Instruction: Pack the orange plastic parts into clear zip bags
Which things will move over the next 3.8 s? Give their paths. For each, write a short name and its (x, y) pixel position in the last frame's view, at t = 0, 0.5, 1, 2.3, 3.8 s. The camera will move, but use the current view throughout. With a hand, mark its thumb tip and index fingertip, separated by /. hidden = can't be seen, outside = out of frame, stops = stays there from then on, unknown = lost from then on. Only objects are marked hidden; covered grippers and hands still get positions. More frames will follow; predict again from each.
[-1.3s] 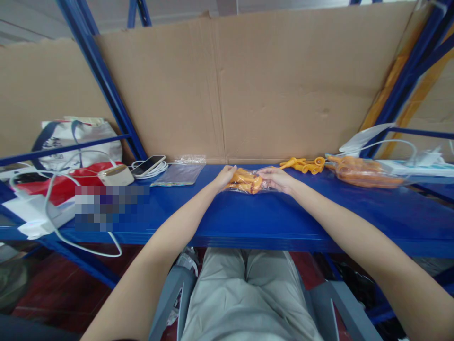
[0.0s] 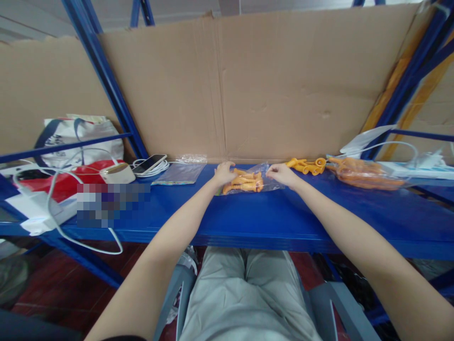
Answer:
clear zip bag full of orange parts: (248, 180) (249, 191) (251, 192) (249, 192) (251, 207)
left hand: (236, 174)/(237, 167) (237, 168)/(236, 175) (242, 175)/(241, 171) (228, 178)/(233, 176) (244, 174)/(249, 178)
right hand: (267, 173)/(267, 177) (275, 166)/(279, 173) (267, 176)/(269, 175) (270, 178)/(269, 175) (256, 186)/(254, 185)

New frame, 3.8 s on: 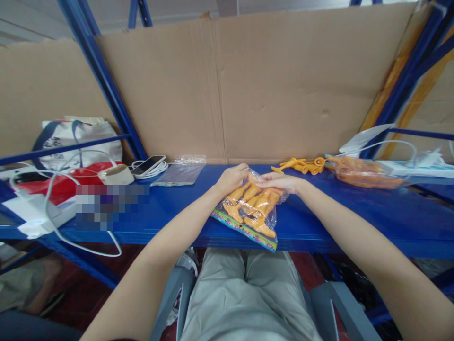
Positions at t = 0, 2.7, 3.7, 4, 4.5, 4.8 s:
clear zip bag full of orange parts: (250, 207) (362, 160) stops
clear zip bag with colorful strip: (180, 171) (180, 171) (186, 171) (188, 171) (221, 168) (230, 167)
left hand: (243, 174)/(248, 178) (222, 169)/(227, 165) unknown
right hand: (255, 186)/(253, 185) (357, 142)/(405, 120) (281, 173)/(282, 167) (282, 173)/(285, 166) (276, 176)/(272, 173) (278, 175)/(274, 170)

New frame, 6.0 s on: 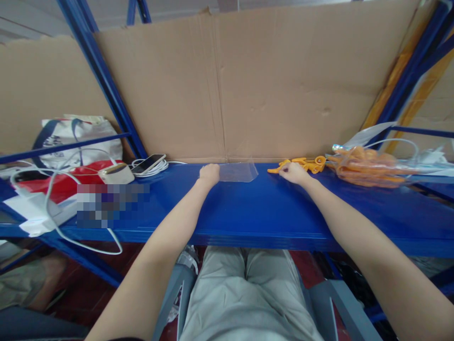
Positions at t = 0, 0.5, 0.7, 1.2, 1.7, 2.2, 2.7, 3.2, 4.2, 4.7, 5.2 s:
clear zip bag with colorful strip: (233, 171) (227, 172) (225, 172) (226, 172) (226, 172) (228, 171) (239, 172) (239, 170) (247, 173) (257, 177) (261, 181)
orange plastic part: (279, 169) (267, 178) (267, 176) (272, 177) (270, 162) (263, 171) (263, 173) (265, 176) (253, 175) (250, 176) (245, 179)
left hand: (214, 173)/(217, 171) (227, 175)/(224, 172) (226, 175)/(223, 171) (238, 177)/(241, 170) (251, 183)/(252, 182) (252, 182)/(247, 180) (259, 185)/(261, 174) (261, 187)/(266, 176) (221, 169)/(224, 167) (233, 171)/(236, 167) (238, 174)/(240, 169)
right hand: (280, 170)/(278, 177) (274, 170)/(274, 176) (278, 174)/(270, 168) (280, 178)/(278, 176) (278, 167)/(278, 164) (270, 173)/(270, 170) (264, 174)/(266, 173) (264, 176)/(265, 176) (260, 179)/(259, 179) (259, 179)/(257, 180) (259, 184)/(254, 179)

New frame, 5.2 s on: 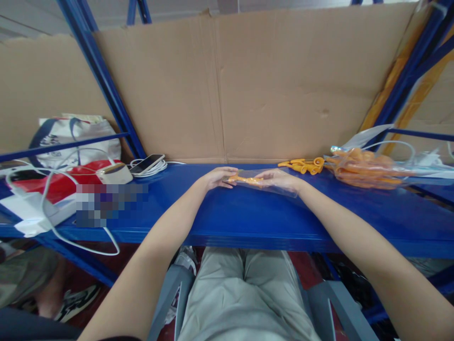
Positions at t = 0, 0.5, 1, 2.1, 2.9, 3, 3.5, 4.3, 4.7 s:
clear zip bag with colorful strip: (260, 182) (247, 173) (246, 173) (238, 168) (247, 177) (248, 178) stops
orange plastic part: (244, 180) (235, 177) (234, 176) (228, 172) (233, 179) (233, 179) (231, 186) (240, 186) (239, 186)
orange plastic part: (291, 164) (291, 164) (291, 166) (272, 170) (263, 173) (262, 172) (253, 179) (247, 177) (245, 175)
left hand: (237, 175)/(238, 169) (224, 173)/(226, 167) (224, 174)/(226, 167) (218, 169)/(218, 163) (223, 175)/(227, 169) (223, 175)/(228, 170) (226, 169)/(230, 168) (234, 167)/(239, 168) (233, 173)/(236, 172)
right hand: (257, 185)/(252, 180) (293, 165)/(291, 161) (294, 174)/(296, 166) (279, 169)/(278, 166) (272, 173)/(273, 171) (269, 174)/(271, 171) (260, 182)/(262, 179) (254, 181)/(257, 176) (256, 180)/(259, 174)

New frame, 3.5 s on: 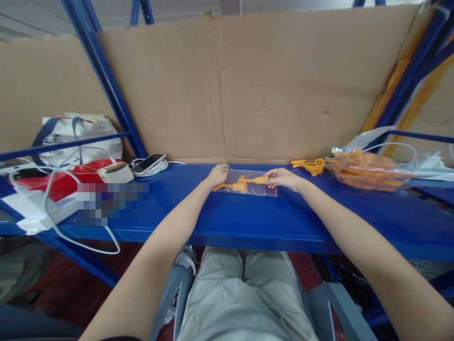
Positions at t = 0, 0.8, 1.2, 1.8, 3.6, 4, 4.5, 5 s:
orange plastic part: (231, 187) (241, 187) (240, 186) (241, 187) (233, 185) (230, 182) stops
orange plastic part: (254, 180) (248, 177) (246, 176) (245, 176) (238, 174) stops
orange plastic part: (315, 168) (315, 168) (315, 168) (315, 168) (315, 166) (303, 172) (287, 178) (284, 167)
left hand: (227, 169)/(231, 168) (235, 168)/(240, 169) (234, 173)/(237, 172) (233, 171)/(236, 174) (226, 179)/(234, 173) (219, 181)/(230, 173) stops
right hand: (261, 183)/(263, 179) (254, 181)/(258, 177) (257, 181)/(259, 175) (258, 180)/(257, 174) (302, 175)/(305, 167) (301, 165)/(302, 168) (291, 176)/(285, 175) (292, 170)/(290, 169)

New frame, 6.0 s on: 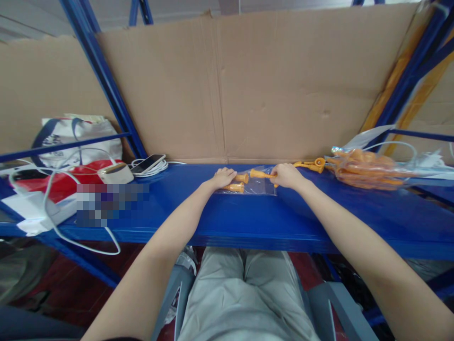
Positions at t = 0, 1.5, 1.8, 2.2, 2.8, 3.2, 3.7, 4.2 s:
orange plastic part: (233, 188) (237, 188) (238, 188) (241, 188) stops
orange plastic part: (263, 175) (254, 174) (254, 175) (250, 175) stops
left hand: (235, 173)/(235, 178) (229, 164)/(232, 165) (232, 164)/(235, 164) (232, 164)/(236, 166) (243, 177)/(244, 171) (245, 179)/(245, 169) (244, 179)/(243, 177) (242, 176)/(243, 177)
right hand: (273, 178)/(271, 178) (265, 176)/(269, 170) (265, 174)/(269, 170) (262, 176)/(265, 174) (260, 173)/(261, 177) (256, 181)/(254, 180) (258, 180)/(256, 175) (256, 189)/(252, 186)

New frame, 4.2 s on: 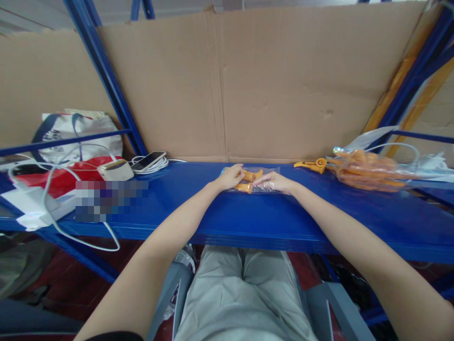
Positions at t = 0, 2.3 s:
right hand: (257, 188)/(252, 185) (303, 174)/(310, 168)

